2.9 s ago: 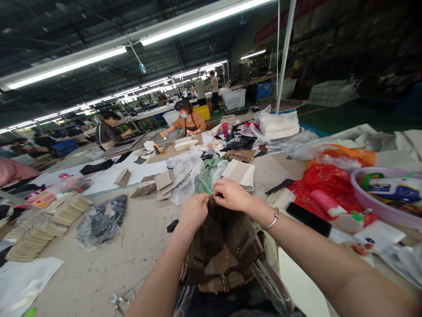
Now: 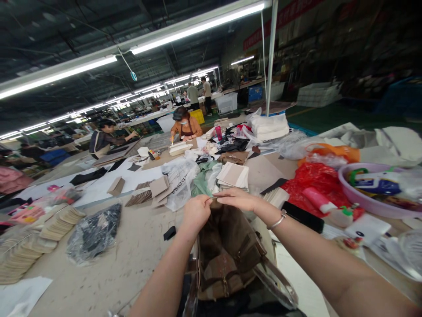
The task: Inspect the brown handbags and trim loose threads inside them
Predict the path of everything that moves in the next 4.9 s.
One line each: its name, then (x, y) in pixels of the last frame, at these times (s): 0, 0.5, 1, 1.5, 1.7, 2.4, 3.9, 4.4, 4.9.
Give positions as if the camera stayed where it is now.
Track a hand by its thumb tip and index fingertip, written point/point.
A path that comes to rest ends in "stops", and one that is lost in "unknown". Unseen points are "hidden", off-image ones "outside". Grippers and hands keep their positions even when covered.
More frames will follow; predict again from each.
brown handbag: (227, 252) (223, 254) (213, 256) (217, 258) (219, 259) (218, 257) (179, 230) (208, 256) (200, 268)
left hand: (209, 200)/(209, 203) (209, 201)/(208, 205) (204, 207)/(206, 201) (198, 207)/(201, 207) (199, 205)/(201, 206) (197, 204)/(200, 202) unknown
right hand: (220, 200)/(214, 196) (217, 201)/(219, 202) (214, 199)/(217, 202) (214, 200)/(217, 203) (214, 201)/(218, 203) (212, 210)/(210, 197) (245, 245)/(227, 251) (235, 271)/(226, 258) (229, 293)/(224, 266)

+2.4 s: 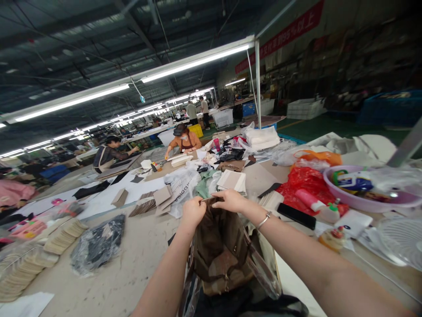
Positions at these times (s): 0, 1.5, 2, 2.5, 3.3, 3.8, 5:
brown handbag: (222, 247) (188, 223) (213, 240) (206, 254) (204, 250) (211, 245) (219, 246)
right hand: (215, 206)/(212, 196) (243, 232)/(229, 240) (235, 247)/(228, 243) (231, 269)/(226, 253) (241, 283)/(231, 274) (249, 281)/(249, 281) (198, 222)/(204, 220)

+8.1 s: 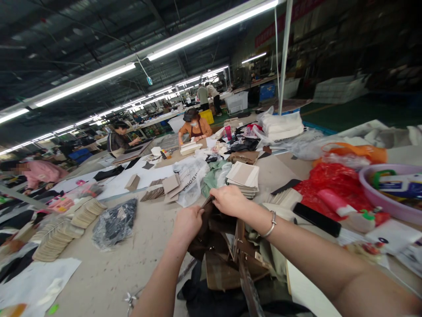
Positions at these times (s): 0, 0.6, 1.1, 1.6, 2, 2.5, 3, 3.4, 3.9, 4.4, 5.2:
brown handbag: (226, 245) (224, 244) (223, 245) (223, 242) (224, 243) (224, 242) (222, 241) (217, 242) (218, 247) (218, 251) (226, 253)
left hand: (202, 210)/(199, 216) (203, 213)/(203, 210) (207, 202)/(206, 206) (212, 202)/(211, 198) (210, 198)/(208, 200) (212, 195)/(209, 199) (212, 196)/(212, 196) (212, 196)/(210, 201) (211, 197)/(208, 202) (187, 228)/(186, 249) (222, 230)/(218, 229)
right hand: (215, 201)/(214, 197) (213, 196)/(214, 197) (210, 197)/(213, 197) (230, 199)/(227, 190) (227, 202)/(223, 193) (229, 203)/(223, 194) (225, 214)/(228, 190) (224, 240)/(238, 203) (234, 257)/(240, 217) (246, 217)/(229, 205) (243, 216)/(227, 202)

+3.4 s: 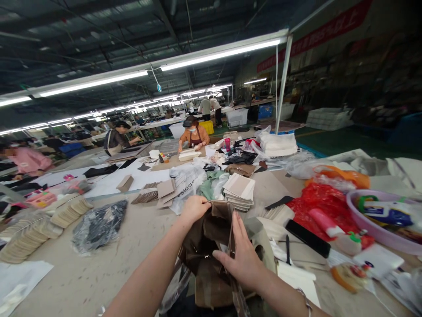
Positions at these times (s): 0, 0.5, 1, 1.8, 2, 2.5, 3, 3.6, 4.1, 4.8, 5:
brown handbag: (212, 252) (212, 257) (213, 261) (221, 265) (220, 265) (218, 262) (218, 266) (216, 263) (218, 264) (215, 264) (214, 266)
left hand: (210, 204)/(207, 209) (210, 206)/(205, 210) (184, 235)/(180, 256) (219, 239)/(214, 238) (207, 227)/(205, 227) (206, 220)/(202, 223) (207, 220)/(204, 222) (205, 219)/(202, 221) (207, 218)/(204, 219) (208, 223)/(201, 225) (209, 243)/(200, 227)
right hand: (220, 250)/(236, 213) (228, 269)/(238, 227) (243, 228)/(227, 215) (240, 227)/(225, 212) (232, 224)/(225, 214) (228, 217)/(225, 219) (232, 224)/(224, 210) (219, 222)/(218, 220) (220, 219)/(227, 225) (212, 219)/(220, 221) (213, 220)/(220, 221)

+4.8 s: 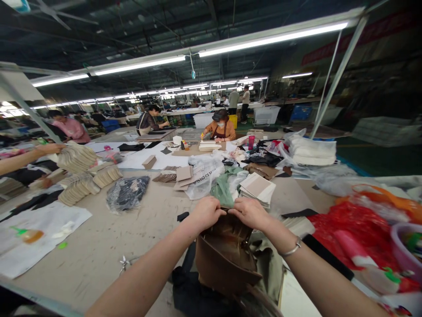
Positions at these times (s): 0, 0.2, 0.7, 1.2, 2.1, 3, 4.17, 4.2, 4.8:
left hand: (225, 213)/(217, 213) (224, 230)/(216, 214) (217, 206)/(214, 209) (216, 206)/(213, 208) (210, 210)/(209, 214) (212, 203)/(209, 206) (213, 211)/(214, 211) (213, 210)/(214, 210) (213, 206)/(212, 207)
right hand: (230, 211)/(235, 214) (230, 211)/(236, 215) (231, 212)/(238, 218) (230, 221)/(230, 208) (224, 212)/(230, 216) (223, 220)/(228, 212) (223, 208)/(229, 212) (223, 208)/(229, 212) (222, 217)/(227, 208)

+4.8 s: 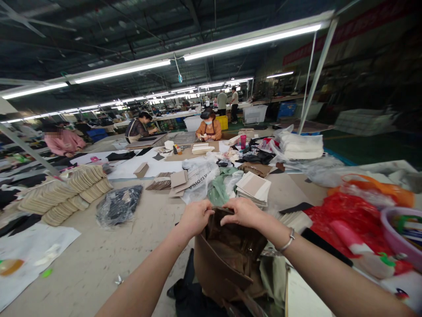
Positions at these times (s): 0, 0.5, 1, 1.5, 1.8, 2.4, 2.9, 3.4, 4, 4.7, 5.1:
left hand: (211, 212)/(209, 213) (214, 222)/(214, 202) (204, 220)/(205, 209) (212, 214)/(212, 206) (212, 212)/(212, 212) (213, 211)/(214, 212) (214, 208)/(213, 210) (210, 210)/(212, 211) (213, 210)/(214, 210) (213, 208)/(213, 211) (210, 214)/(210, 205)
right hand: (221, 223)/(225, 212) (216, 211)/(220, 213) (220, 212)/(225, 214) (221, 211)/(226, 214) (221, 211)/(227, 214) (222, 210)/(228, 213) (221, 218)/(228, 212) (217, 210)/(219, 209) (218, 209)/(221, 211) (217, 213)/(216, 204) (217, 208)/(221, 209)

